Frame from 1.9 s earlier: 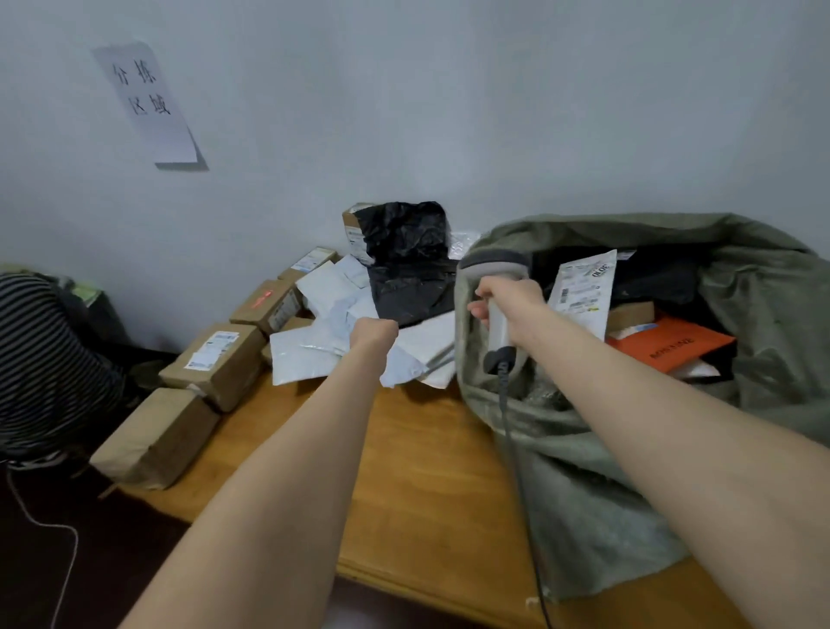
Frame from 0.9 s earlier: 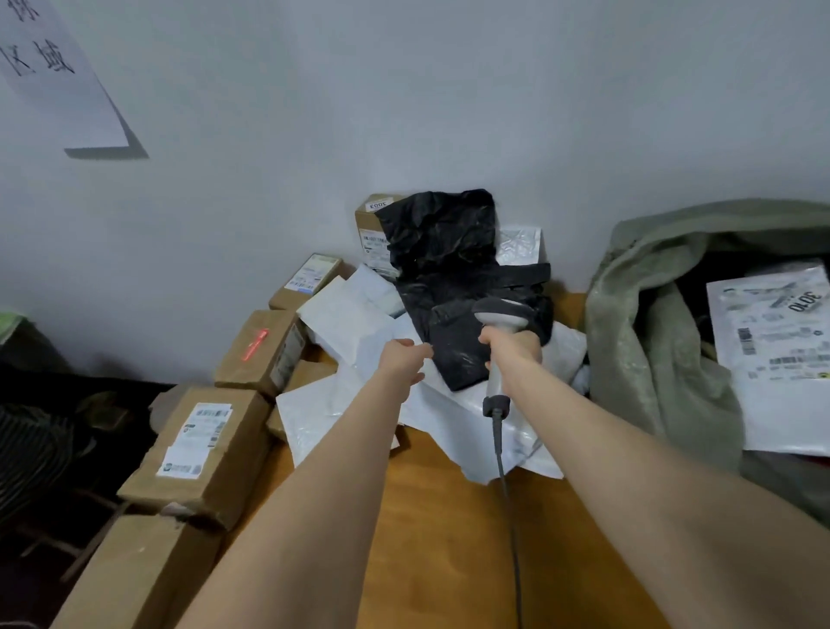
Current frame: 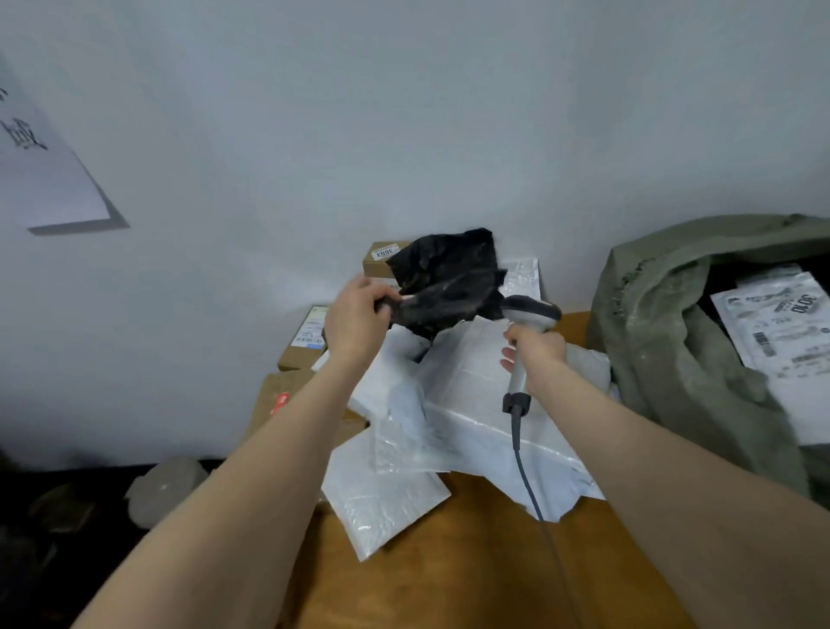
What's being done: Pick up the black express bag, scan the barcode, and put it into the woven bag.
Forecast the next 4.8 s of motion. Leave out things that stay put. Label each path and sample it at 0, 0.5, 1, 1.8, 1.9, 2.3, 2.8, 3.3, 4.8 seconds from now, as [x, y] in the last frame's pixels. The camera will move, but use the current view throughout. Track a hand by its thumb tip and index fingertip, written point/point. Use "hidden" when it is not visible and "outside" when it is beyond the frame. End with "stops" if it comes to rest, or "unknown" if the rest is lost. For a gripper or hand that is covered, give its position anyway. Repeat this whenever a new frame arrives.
grey corded barcode scanner: [524, 345] [459, 386] [456, 398] [468, 399] [468, 402] [447, 402] [434, 442] stops
black plastic express bag: [441, 301] [394, 397] [396, 397] [429, 440] [428, 439] [416, 438] [414, 458] stops
left hand: [379, 299]/[399, 294] [364, 412]/[350, 397] [376, 415]/[355, 424] [385, 422]/[374, 429] [387, 420]/[377, 427] [366, 431]/[355, 429] [362, 450]/[359, 445] [359, 451]/[354, 447] [359, 451]/[351, 448]
right hand: [502, 335]/[510, 336] [439, 384]/[450, 383] [436, 391]/[451, 389] [449, 395]/[460, 392] [449, 397]/[458, 394] [426, 398]/[428, 402] [409, 435]/[411, 440] stops

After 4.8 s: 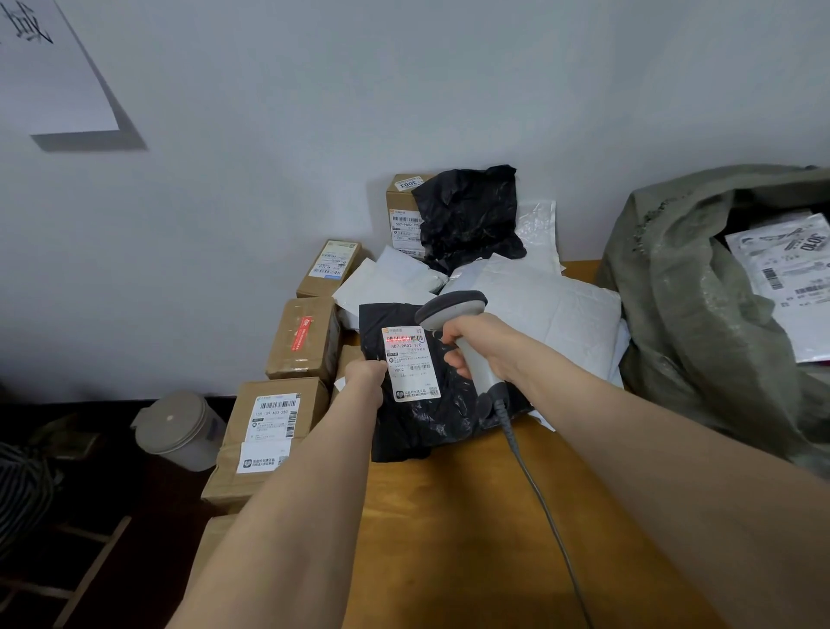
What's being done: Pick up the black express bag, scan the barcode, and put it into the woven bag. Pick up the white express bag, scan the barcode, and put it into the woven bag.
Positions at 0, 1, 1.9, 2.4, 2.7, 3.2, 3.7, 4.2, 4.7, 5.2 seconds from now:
grey corded barcode scanner: [469, 346] [558, 321] [804, 304] outside outside outside outside outside [704, 472] [585, 382]
black plastic express bag: [434, 381] [445, 356] [601, 325] [824, 268] outside [783, 236] [770, 249] stops
left hand: [386, 368]/[376, 367] [416, 348]/[412, 352] [650, 348]/[613, 345] outside outside [792, 239]/[761, 217] outside [725, 410]/[690, 404] [595, 503]/[574, 492] [489, 390]/[495, 384]
right hand: [448, 341]/[448, 343] [540, 317]/[546, 317] outside/[730, 292] outside outside outside outside outside [692, 473]/[681, 464] [569, 374]/[573, 377]

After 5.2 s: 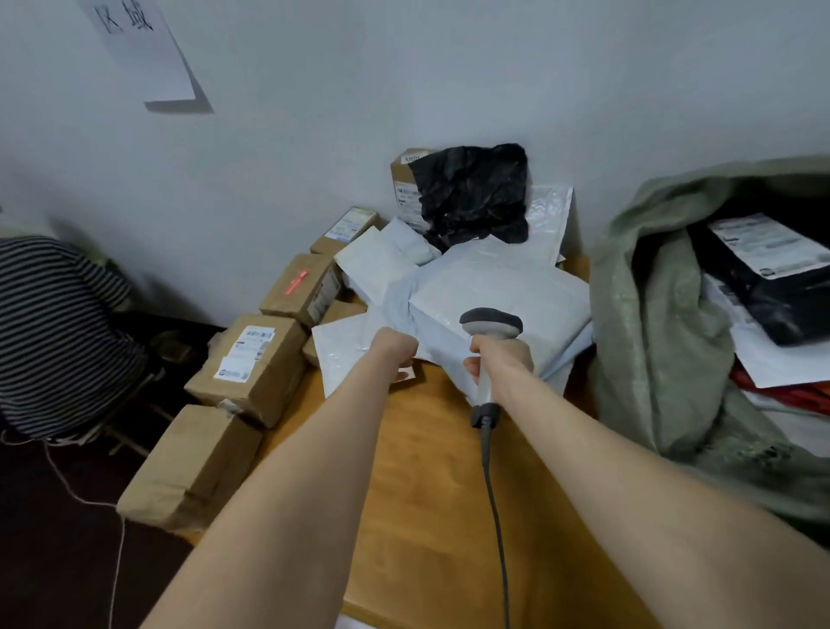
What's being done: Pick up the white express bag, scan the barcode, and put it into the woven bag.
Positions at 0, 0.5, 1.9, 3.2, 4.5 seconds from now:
grey corded barcode scanner: [488, 361] [498, 317] [456, 248] [386, 282] [487, 302]
white padded express bag: [501, 298] [490, 287] [364, 235] [341, 278] [396, 303]
left hand: [407, 352]/[411, 346] [436, 285]/[411, 269] [324, 264]/[319, 268] [317, 300]/[315, 301] [370, 342]/[363, 342]
right hand: [475, 350]/[476, 352] [485, 307]/[497, 313] [436, 235]/[455, 239] [370, 275]/[372, 274] [457, 288]/[468, 299]

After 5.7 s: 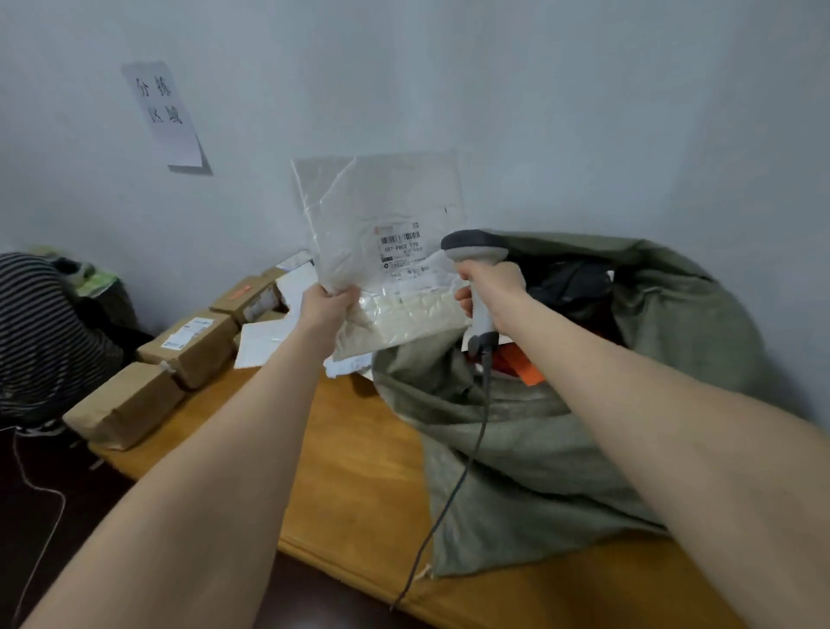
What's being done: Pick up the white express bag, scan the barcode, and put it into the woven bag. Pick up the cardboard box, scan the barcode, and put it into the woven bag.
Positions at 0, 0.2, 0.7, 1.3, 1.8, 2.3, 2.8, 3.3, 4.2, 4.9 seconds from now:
grey corded barcode scanner: [480, 285] [571, 292] [658, 320] [662, 326] [745, 278] [739, 290] [674, 328] [629, 303] [344, 452] [277, 391]
white padded express bag: [386, 253] [492, 265] [597, 289] [576, 309] [608, 296] [647, 298] [614, 345] [585, 341] [585, 341] hidden
large green woven bag: [571, 402] [571, 402] [571, 402] [571, 402] [501, 402] [507, 392] [507, 414] [460, 331] stops
left hand: [357, 291]/[350, 290] [456, 298]/[451, 297] [569, 319]/[558, 309] [550, 305]/[534, 300] [568, 284]/[564, 282] [656, 311]/[621, 316] [602, 351]/[604, 352] [512, 312]/[508, 322] [274, 466]/[267, 472] [222, 401]/[218, 405]
right hand: [457, 270]/[461, 283] [549, 278]/[553, 289] [632, 301]/[638, 314] [639, 300]/[653, 327] [730, 261]/[738, 268] [720, 274]/[722, 278] [656, 311]/[661, 321] [610, 288]/[612, 298] [322, 447]/[325, 451] [255, 386]/[265, 390]

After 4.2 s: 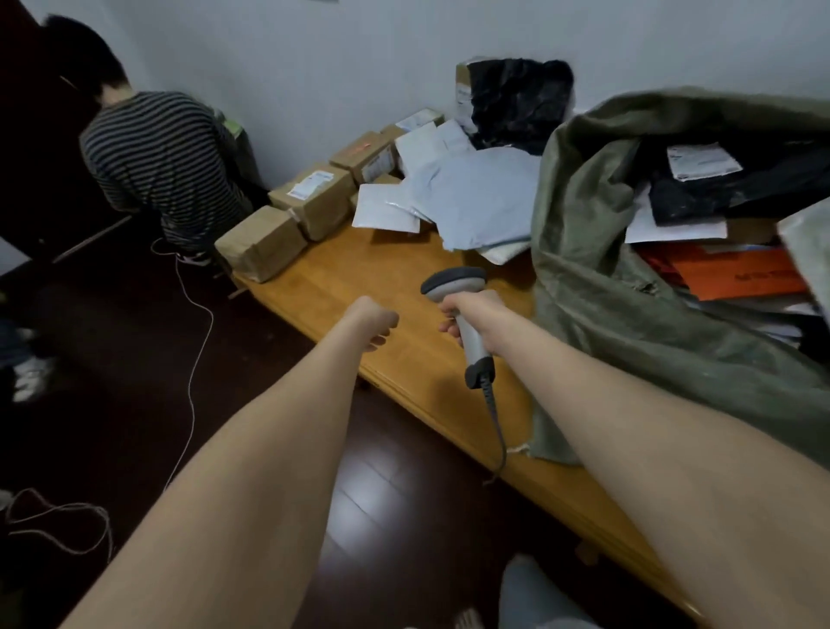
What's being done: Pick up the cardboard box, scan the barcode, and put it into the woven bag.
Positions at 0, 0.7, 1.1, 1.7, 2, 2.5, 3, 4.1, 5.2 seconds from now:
grey corded barcode scanner: [466, 322] [395, 253] [394, 210] [394, 180] [390, 177] [346, 175] [335, 171] [413, 145] [362, 108]
cardboard box with white shipping label: [314, 197] [314, 197] [314, 197] [314, 197] [314, 197] [319, 202] [316, 194] [403, 161] [373, 137]
left hand: [394, 320]/[386, 325] [344, 253]/[340, 257] [352, 208]/[351, 210] [370, 174]/[373, 179] [365, 167]/[367, 172] [313, 158]/[307, 162] [303, 151]/[300, 162] [375, 143]/[383, 149] [341, 125]/[346, 133]
right hand: [445, 312]/[447, 316] [376, 244]/[383, 250] [378, 200]/[383, 205] [388, 172]/[391, 175] [387, 169]/[386, 171] [337, 163]/[341, 170] [325, 159]/[330, 165] [406, 129]/[414, 134] [354, 97]/[357, 101]

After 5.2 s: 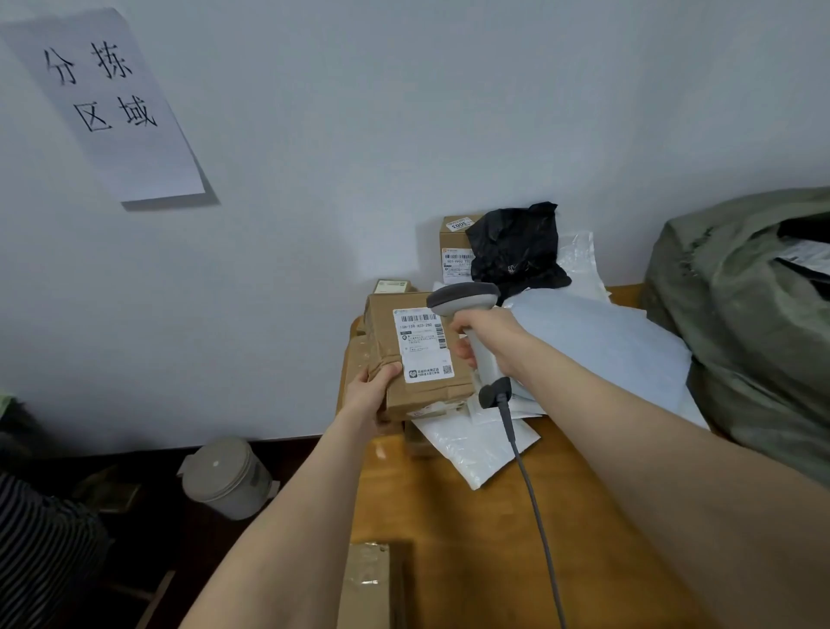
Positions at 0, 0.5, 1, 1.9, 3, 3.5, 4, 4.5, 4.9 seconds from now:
grey corded barcode scanner: [477, 338] [471, 334] [466, 329] [539, 346] outside outside outside outside outside
cardboard box with white shipping label: [418, 353] [405, 353] [397, 356] [475, 367] outside outside outside outside outside
large green woven bag: [746, 318] [746, 318] [746, 318] [746, 318] [746, 318] [746, 318] [746, 318] outside outside
left hand: [405, 365]/[384, 366] [394, 364]/[373, 370] [386, 368]/[366, 373] [448, 377]/[439, 393] [783, 410]/[729, 432] outside outside outside outside
right hand: [454, 329]/[455, 331] [448, 328]/[449, 327] [442, 323]/[445, 322] [516, 336]/[519, 341] outside outside outside outside outside

